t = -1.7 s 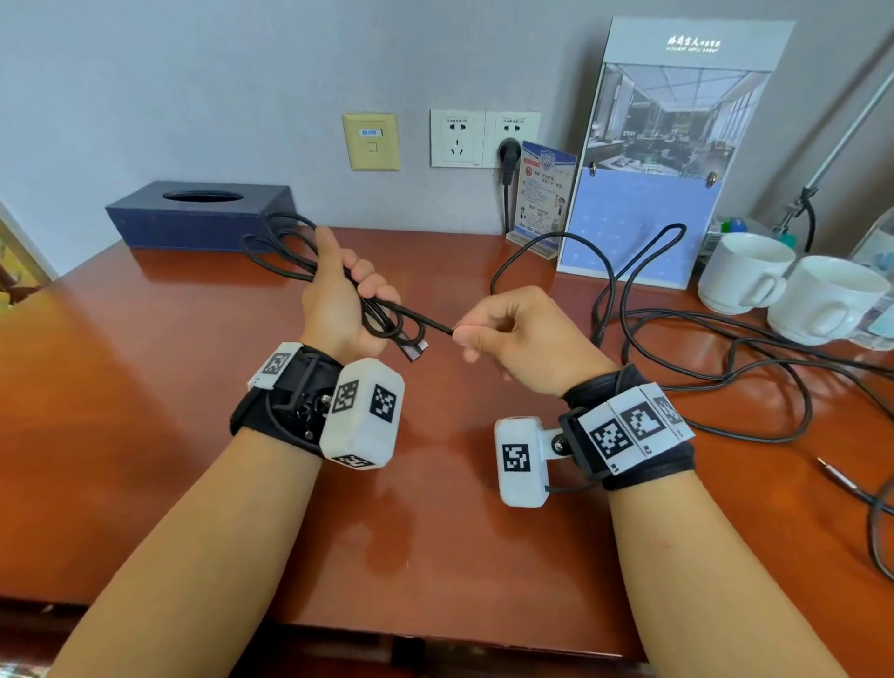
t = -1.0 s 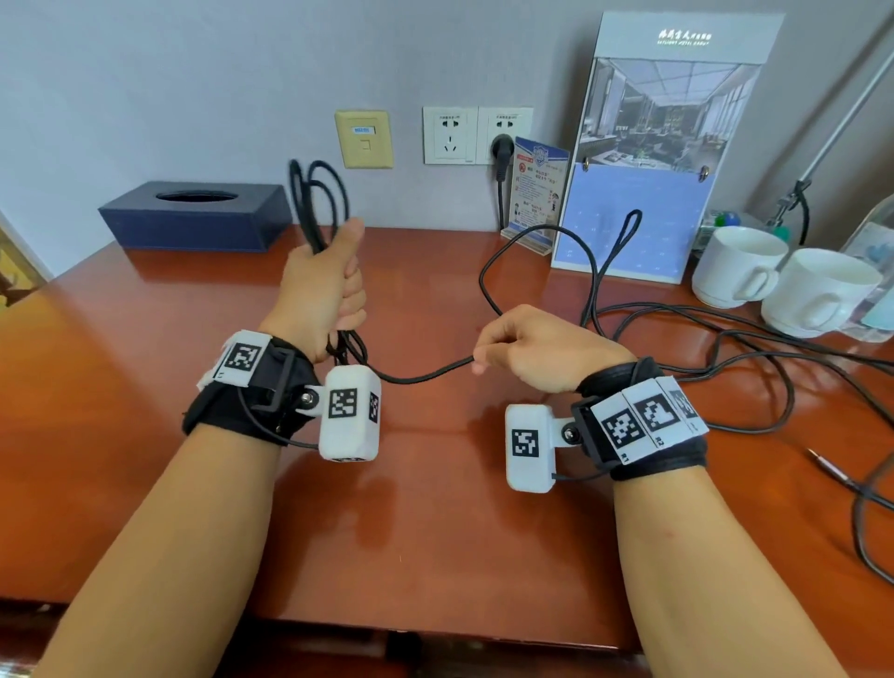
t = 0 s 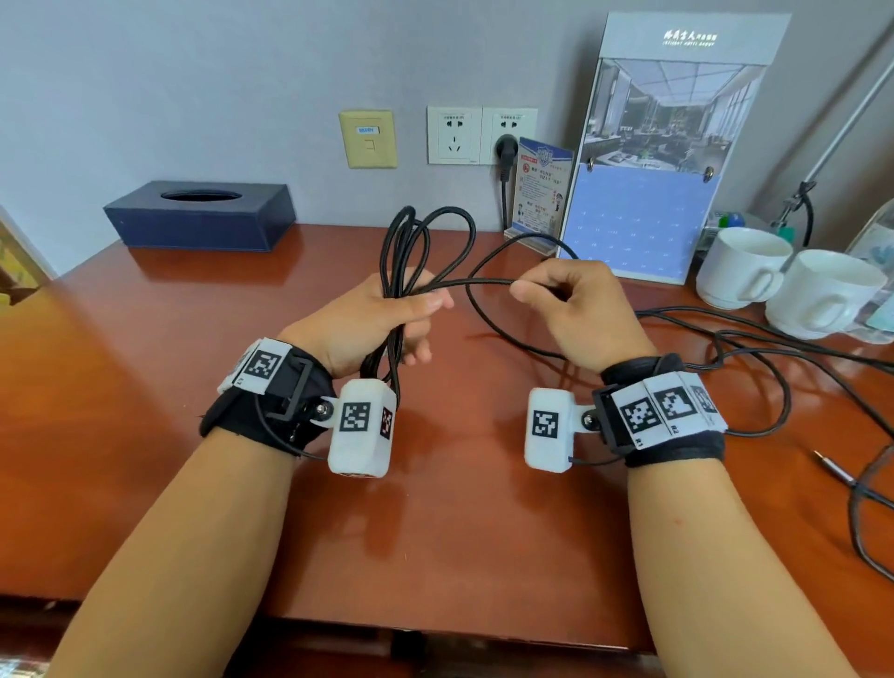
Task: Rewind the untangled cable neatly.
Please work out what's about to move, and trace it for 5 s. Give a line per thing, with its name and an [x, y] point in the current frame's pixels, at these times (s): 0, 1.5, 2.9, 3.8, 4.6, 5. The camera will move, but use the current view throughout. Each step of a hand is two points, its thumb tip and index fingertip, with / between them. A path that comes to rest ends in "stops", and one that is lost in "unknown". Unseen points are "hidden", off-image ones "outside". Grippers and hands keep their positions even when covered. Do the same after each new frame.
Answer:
long black cable: [398, 284] [420, 322] [416, 317] [403, 317] [371, 351] [430, 359]
left hand: [439, 300]/[447, 312] [454, 289]/[463, 287] [437, 269]/[385, 182] [409, 247]/[388, 241] [419, 257]/[410, 285] [483, 273]/[444, 289]
right hand: [514, 283]/[518, 299] [523, 263]/[518, 271] [415, 379]/[458, 384] [427, 358]/[445, 373] [481, 287]/[468, 312] [460, 286]/[465, 324]

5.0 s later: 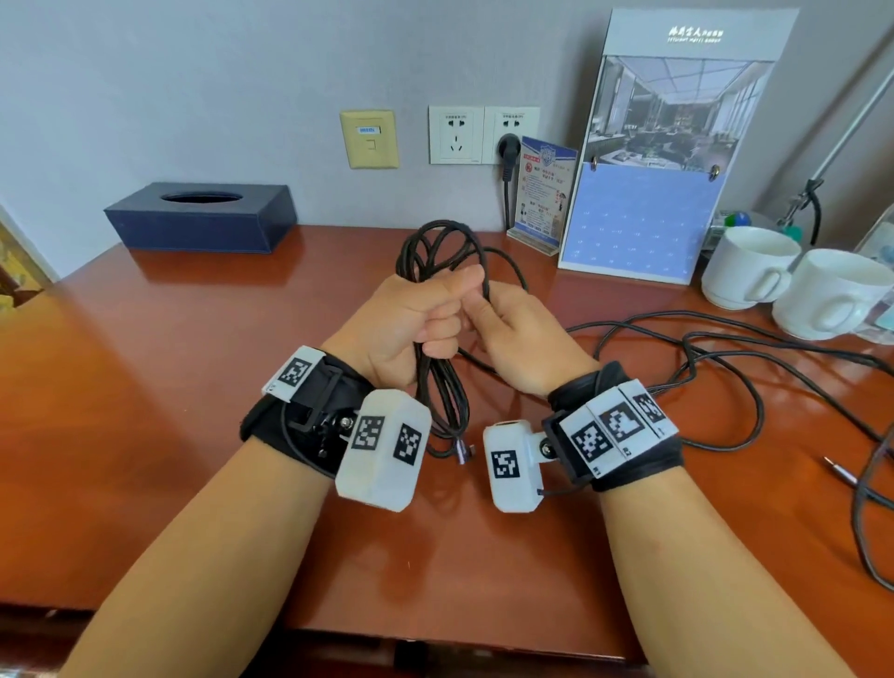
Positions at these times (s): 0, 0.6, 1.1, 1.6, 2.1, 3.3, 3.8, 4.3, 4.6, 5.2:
long black cable: [433, 363] [431, 362] [342, 294] [353, 327] [434, 276] [410, 345] [420, 355] [373, 305] [320, 289] [380, 335]
left hand: [486, 276]/[447, 293] [467, 264]/[445, 284] [286, 213]/[299, 246] [346, 222]/[349, 250] [493, 292]/[484, 317] [452, 240]/[435, 273] [466, 258]/[448, 289] [312, 211]/[340, 245] [231, 216]/[262, 249] [416, 235]/[417, 267]
right hand: [463, 289]/[468, 328] [447, 318]/[443, 332] [465, 306]/[479, 345] [461, 354]/[476, 381] [466, 326]/[490, 304] [480, 266]/[474, 283] [427, 307]/[432, 329] [438, 307]/[460, 350] [451, 316]/[467, 355] [440, 350]/[473, 374]

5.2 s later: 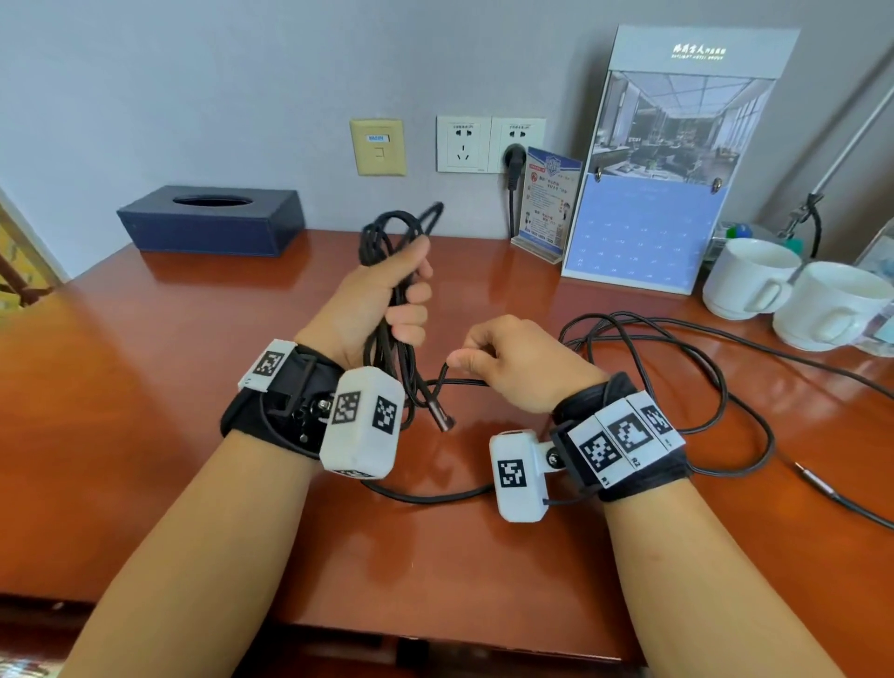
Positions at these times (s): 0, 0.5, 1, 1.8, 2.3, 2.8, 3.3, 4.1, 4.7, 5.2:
long black cable: [387, 338] [440, 286] [384, 337] [389, 334] [421, 365] [399, 310] [335, 298] [426, 350] [396, 326] [401, 332]
left hand: [425, 242]/[425, 273] [486, 294]/[475, 338] [433, 255]/[421, 294] [413, 234]/[402, 271] [493, 276]/[465, 312] [394, 227]/[399, 250] [269, 235]/[283, 261] [472, 304]/[475, 328] [440, 274]/[438, 294] [443, 277]/[447, 291]
right hand: [446, 354]/[477, 379] [459, 351]/[469, 379] [508, 296]/[503, 299] [493, 288]/[464, 253] [469, 300]/[448, 321] [438, 303]/[449, 320] [461, 343]/[466, 370] [453, 352]/[480, 331] [487, 315]/[481, 329] [477, 355]/[465, 366]

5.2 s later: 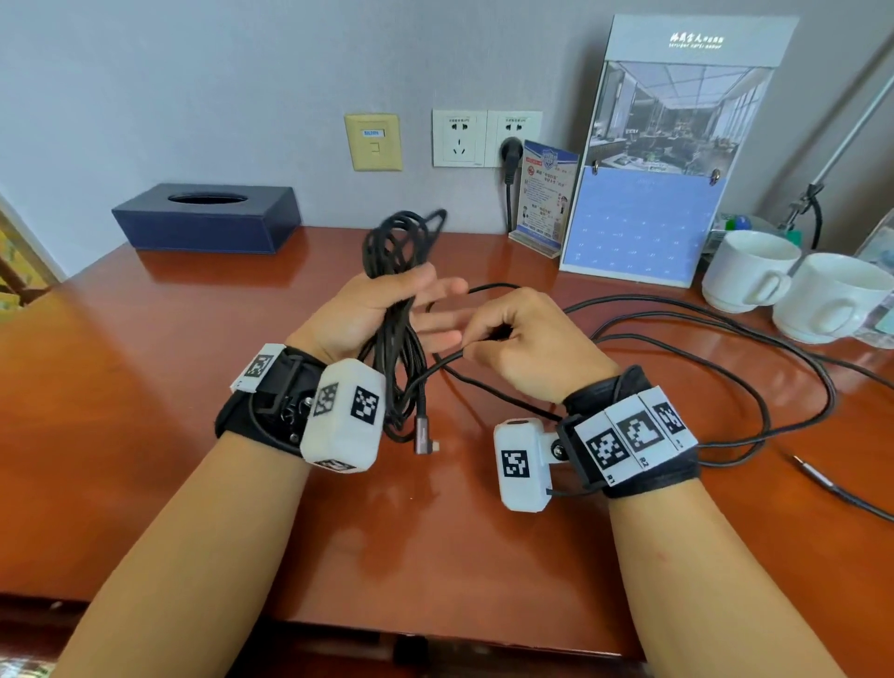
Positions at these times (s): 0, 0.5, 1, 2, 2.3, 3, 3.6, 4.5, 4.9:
long black cable: [395, 328] [423, 288] [421, 290] [419, 296] [402, 296] [409, 302] [391, 348] [412, 350] [402, 333]
left hand: [437, 273]/[442, 286] [476, 320]/[471, 334] [468, 316]/[466, 328] [418, 228]/[427, 254] [387, 218]/[389, 237] [381, 224]/[392, 269] [376, 236]/[364, 287] [438, 269]/[424, 283] [428, 263]/[413, 283]
right hand: [473, 351]/[460, 362] [449, 342]/[481, 311] [503, 268]/[510, 292] [434, 360]/[455, 359] [421, 355]/[418, 345] [421, 342]/[428, 344] [571, 237]/[587, 222] [437, 329]/[465, 362] [423, 346]/[461, 375]

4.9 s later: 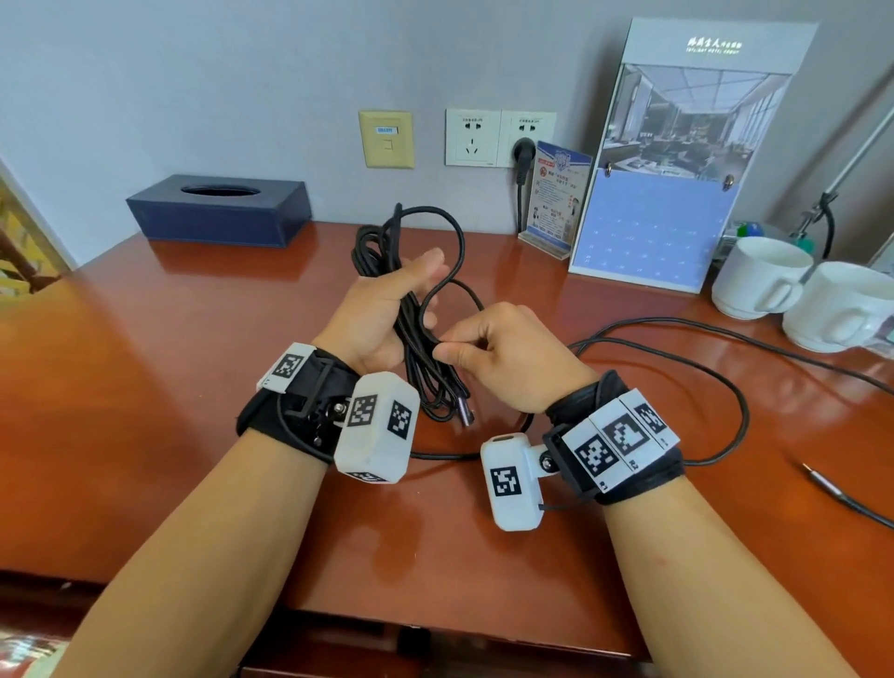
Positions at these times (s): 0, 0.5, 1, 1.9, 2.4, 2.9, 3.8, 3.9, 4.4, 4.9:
long black cable: [413, 328] [392, 316] [343, 288] [437, 261] [419, 280] [376, 319] [414, 335] [405, 324] [343, 284] [352, 299]
left hand: [441, 260]/[426, 279] [386, 231]/[374, 251] [292, 224]/[297, 254] [489, 282]/[469, 283] [462, 322]/[445, 315] [375, 208]/[371, 245] [430, 238]/[403, 273] [416, 238]/[394, 267] [274, 205]/[284, 256] [316, 225]/[306, 268]
right hand: [433, 342]/[471, 372] [444, 326]/[478, 365] [490, 309]/[475, 343] [437, 346]/[445, 353] [498, 280]/[516, 268] [520, 259]/[485, 270] [436, 315]/[460, 353] [433, 312]/[466, 353] [476, 298]/[476, 332] [444, 359]/[480, 383]

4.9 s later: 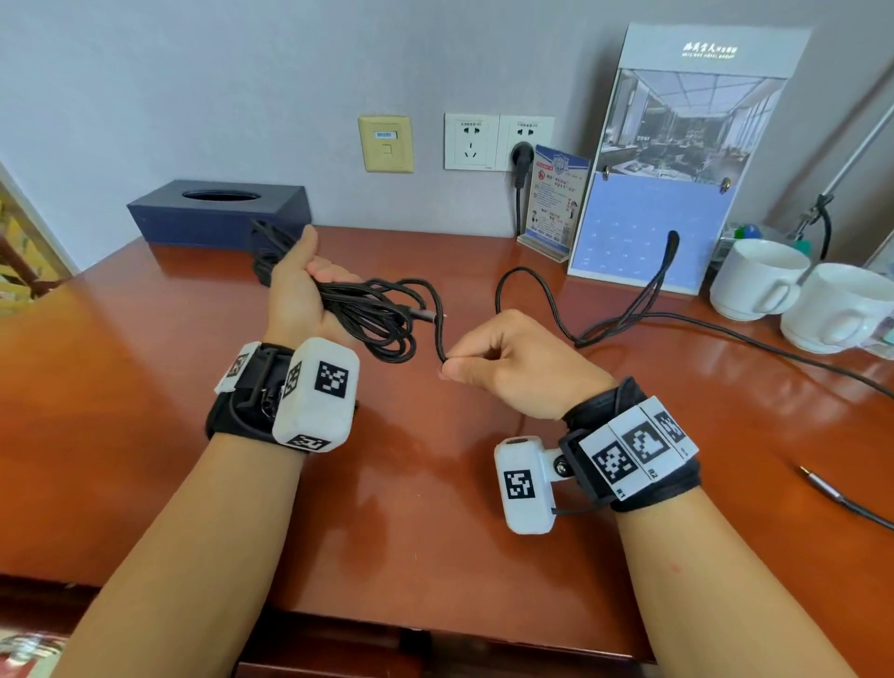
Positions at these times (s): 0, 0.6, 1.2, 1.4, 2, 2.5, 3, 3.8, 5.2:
long black cable: [352, 303] [401, 346] [427, 351] [400, 324] [422, 335] [417, 328] [398, 338] [411, 342] [322, 297]
left hand: [317, 230]/[307, 273] [444, 266]/[437, 285] [483, 308]/[487, 315] [446, 271]/[452, 268] [458, 290]/[456, 290] [440, 268]/[432, 268] [425, 270]/[408, 271] [418, 241]/[407, 282] [264, 243]/[266, 281]
right hand: [444, 362]/[480, 386] [456, 372]/[464, 374] [478, 307]/[509, 306] [513, 283]/[524, 310] [480, 287]/[486, 329] [459, 332]/[460, 333] [458, 334]/[477, 349] [443, 328]/[471, 373] [473, 333]/[479, 376]

